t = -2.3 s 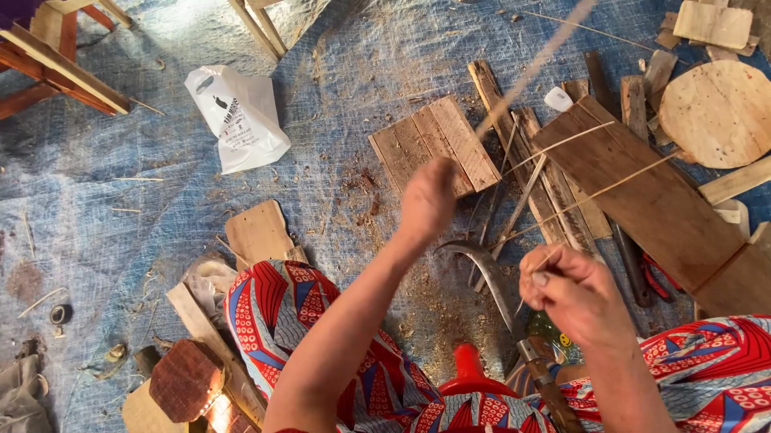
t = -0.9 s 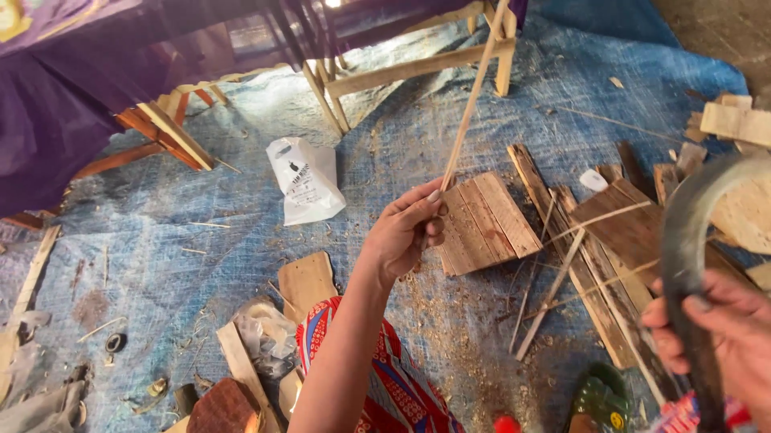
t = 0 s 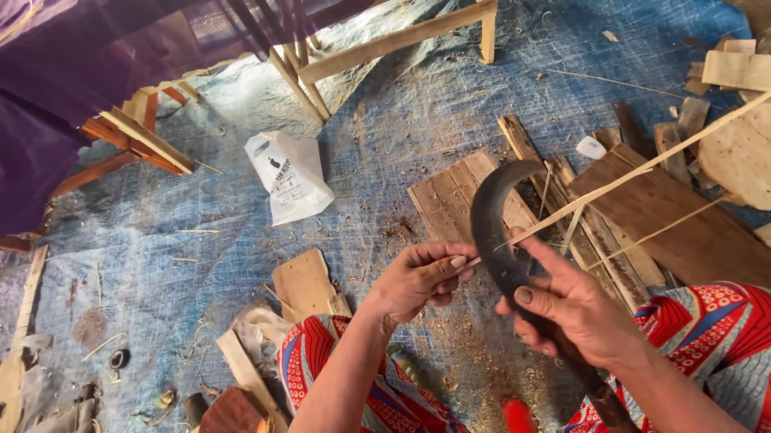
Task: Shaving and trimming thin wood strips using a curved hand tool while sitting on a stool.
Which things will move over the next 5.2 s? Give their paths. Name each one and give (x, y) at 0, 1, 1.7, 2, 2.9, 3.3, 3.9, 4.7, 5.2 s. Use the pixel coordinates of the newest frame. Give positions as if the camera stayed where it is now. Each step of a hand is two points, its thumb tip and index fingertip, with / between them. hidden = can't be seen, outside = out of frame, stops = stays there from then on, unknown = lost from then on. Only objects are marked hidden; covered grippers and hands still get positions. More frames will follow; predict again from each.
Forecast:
curved billhook knife: (524, 301) (545, 310) (600, 298) (556, 313) (542, 327) (574, 316) (555, 331) (600, 308) (624, 316)
long thin wood strip: (620, 180) (671, 200) (641, 213) (665, 207) (666, 225) (666, 226) (695, 233) (616, 228) (591, 210)
left hand: (460, 262)/(476, 257) (491, 266)/(504, 278) (479, 286)/(490, 293) (494, 270)/(507, 261) (495, 276)/(507, 275) (495, 277)/(501, 277) (505, 281)/(519, 279) (464, 271)/(474, 269) (472, 272)/(483, 263)
right hand: (521, 299)/(515, 235) (535, 310)/(525, 251) (593, 295)/(593, 230) (556, 310)/(553, 249) (534, 325)/(530, 264) (570, 313)/(567, 250) (552, 326)/(540, 268) (592, 299)/(582, 243) (621, 314)/(597, 258)

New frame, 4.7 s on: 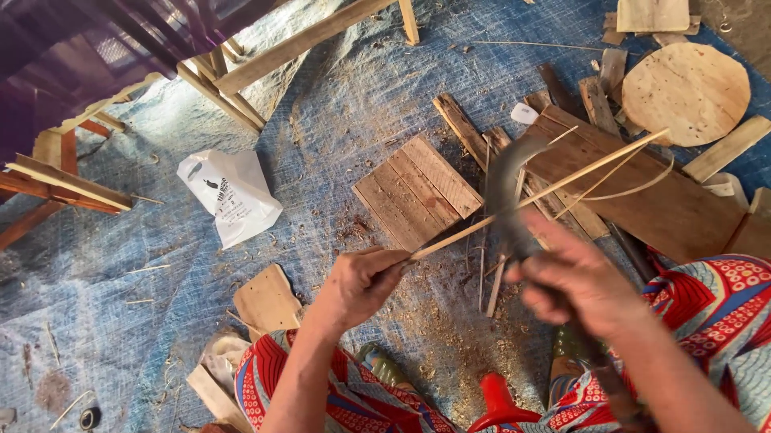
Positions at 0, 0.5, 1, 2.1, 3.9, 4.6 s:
curved billhook knife: (540, 274) (559, 279) (500, 316) (504, 256) hidden (489, 242)
long thin wood strip: (538, 195) (518, 179) (596, 174) (570, 134) (430, 97) (548, 84)
left hand: (405, 265)/(415, 260) (417, 263)/(428, 251) (449, 271)/(463, 269) (418, 214)/(432, 202) (361, 194)/(374, 186) (425, 205)/(435, 213)
right hand: (529, 268)/(517, 212) (553, 279)/(530, 226) (492, 314)/(483, 249) (485, 242)/(482, 190) unknown

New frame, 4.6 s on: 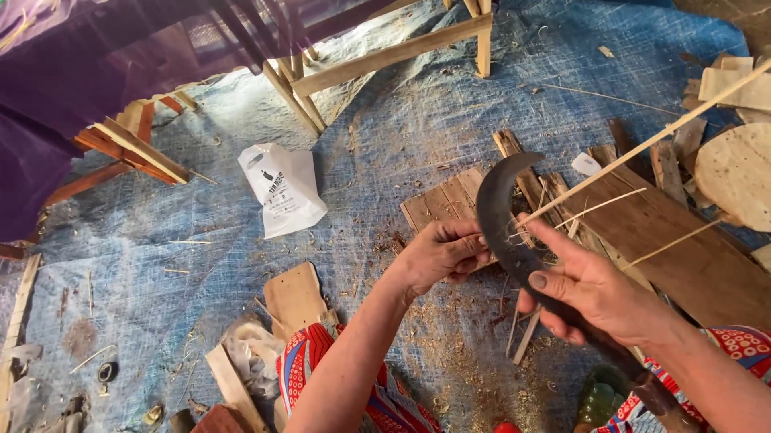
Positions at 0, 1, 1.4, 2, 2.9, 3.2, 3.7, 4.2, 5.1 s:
curved billhook knife: (542, 289) (560, 290) (712, 235) (551, 298) (553, 297) (612, 271) (563, 286) (701, 246) (555, 295)
long thin wood strip: (638, 148) (648, 168) (580, 193) (630, 149) (653, 169) (643, 179) (632, 173) (569, 204) (641, 166)
left hand: (484, 239)/(492, 249) (480, 248)/(498, 242) (418, 255)/(439, 249) (476, 250)/(491, 244) (487, 255)/(500, 256) (467, 259)/(488, 249) (467, 256)/(487, 247) (414, 258)/(434, 251) (473, 260)/(495, 251)
right hand: (540, 274)/(534, 211) (554, 285)/(539, 221) (698, 201)/(682, 163) (546, 287)/(526, 228) (548, 291)/(533, 230) (606, 257)/(591, 201) (556, 272)/(552, 212) (690, 216)/(679, 168) (550, 286)/(539, 223)

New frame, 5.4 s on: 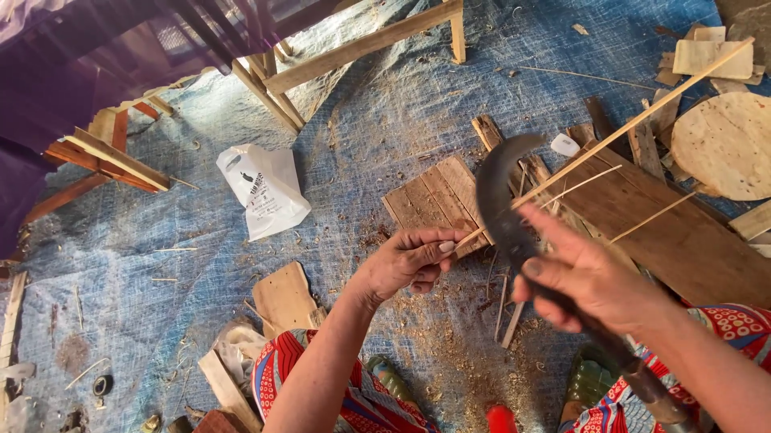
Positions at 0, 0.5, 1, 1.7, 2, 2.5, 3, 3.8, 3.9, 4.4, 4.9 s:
curved billhook knife: (536, 277) (624, 232) (574, 256) (526, 276) (630, 224) (554, 267) (550, 256) (511, 286) (522, 269) (553, 255) (697, 207)
long thin wood strip: (602, 144) (569, 176) (538, 150) (602, 147) (560, 180) (557, 142) (582, 156) (589, 149) (584, 151) (571, 167) (502, 188)
left hand: (448, 249)/(466, 246) (420, 258)/(442, 249) (427, 236)/(446, 233) (453, 247)/(477, 238) (416, 254)/(442, 240) (441, 237)/(463, 228) (450, 244)/(472, 232) (453, 238)/(469, 243) (447, 239)/(471, 230) (432, 243)/(458, 230) (377, 249)/(398, 241)
right hand: (527, 270)/(516, 203) (610, 219)/(590, 164) (569, 240)/(552, 184) (522, 267)/(509, 211) (613, 205)/(600, 162) (539, 246)/(532, 187) (532, 246)/(525, 190) (504, 275)/(495, 217) (512, 267)/(500, 212) (541, 245)/(526, 187) (670, 166)/(657, 123)

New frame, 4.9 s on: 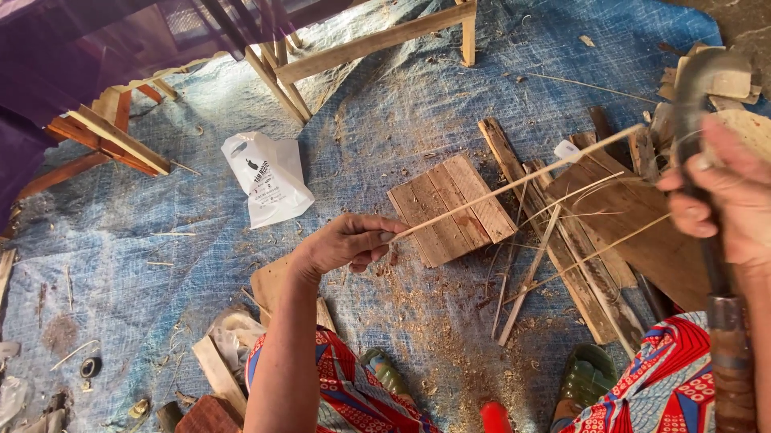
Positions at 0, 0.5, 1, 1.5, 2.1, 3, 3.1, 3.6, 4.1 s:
curved billhook knife: (704, 210) (509, 281) (530, 271) (666, 219) (510, 287) (680, 219) (709, 207) (500, 287) (584, 234)
long thin wood strip: (516, 184) (588, 132) (602, 147) (534, 189) (590, 140) (506, 213) (466, 190) (590, 134) (551, 178)
left hand: (388, 238)/(409, 231) (465, 224)/(470, 241) (456, 234)/(479, 226) (396, 246)/(420, 241) (461, 222)/(470, 240) (373, 241)/(394, 240) (371, 234)/(389, 231) (463, 222)/(463, 242) (412, 240)/(435, 235)
right hand: (681, 170)/(669, 128) (501, 272)/(500, 207) (526, 260)/(516, 202) (658, 192)/(661, 134) (504, 276)/(496, 217) (666, 184)/(667, 133) (691, 175)/(703, 132) (491, 280)/(496, 212) (575, 217)/(565, 162)

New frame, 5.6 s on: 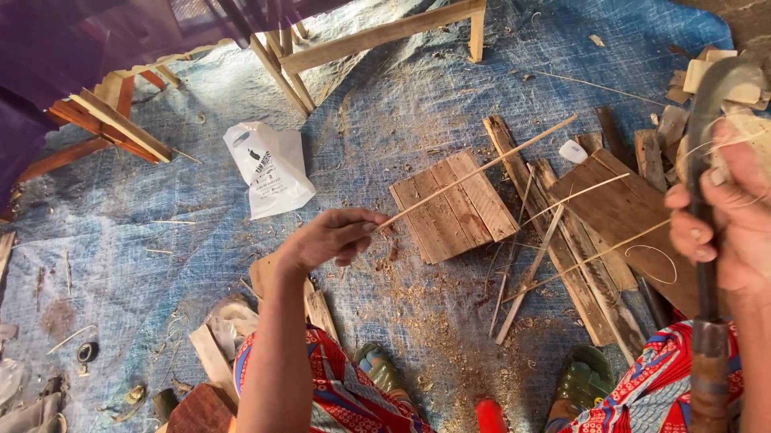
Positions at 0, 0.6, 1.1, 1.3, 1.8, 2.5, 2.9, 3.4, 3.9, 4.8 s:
curved billhook knife: (704, 216) (500, 278) (531, 261) (652, 221) (518, 265) (626, 227) (576, 250) (509, 274) (527, 263) (491, 285)
long thin wood strip: (476, 172) (611, 150) (591, 174) (512, 192) (575, 148) (533, 186) (537, 156) (614, 162) (582, 184) (595, 160)
left hand: (375, 225)/(392, 225) (469, 231)/(472, 247) (436, 235)/(460, 226) (377, 236)/(399, 233) (444, 223)/(464, 226) (390, 238)/(414, 235) (421, 216)/(437, 219) (463, 228)/(477, 226) (430, 229)/(450, 225) (457, 226)/(471, 225)
right hand: (695, 180)/(701, 135) (493, 267)/(496, 207) (526, 242)/(521, 190) (639, 187)/(641, 144) (511, 251)/(498, 219) (615, 192)/(606, 158) (567, 223)/(555, 187) (504, 261)/(500, 215) (525, 242)/(514, 205) (487, 269)/(491, 219)

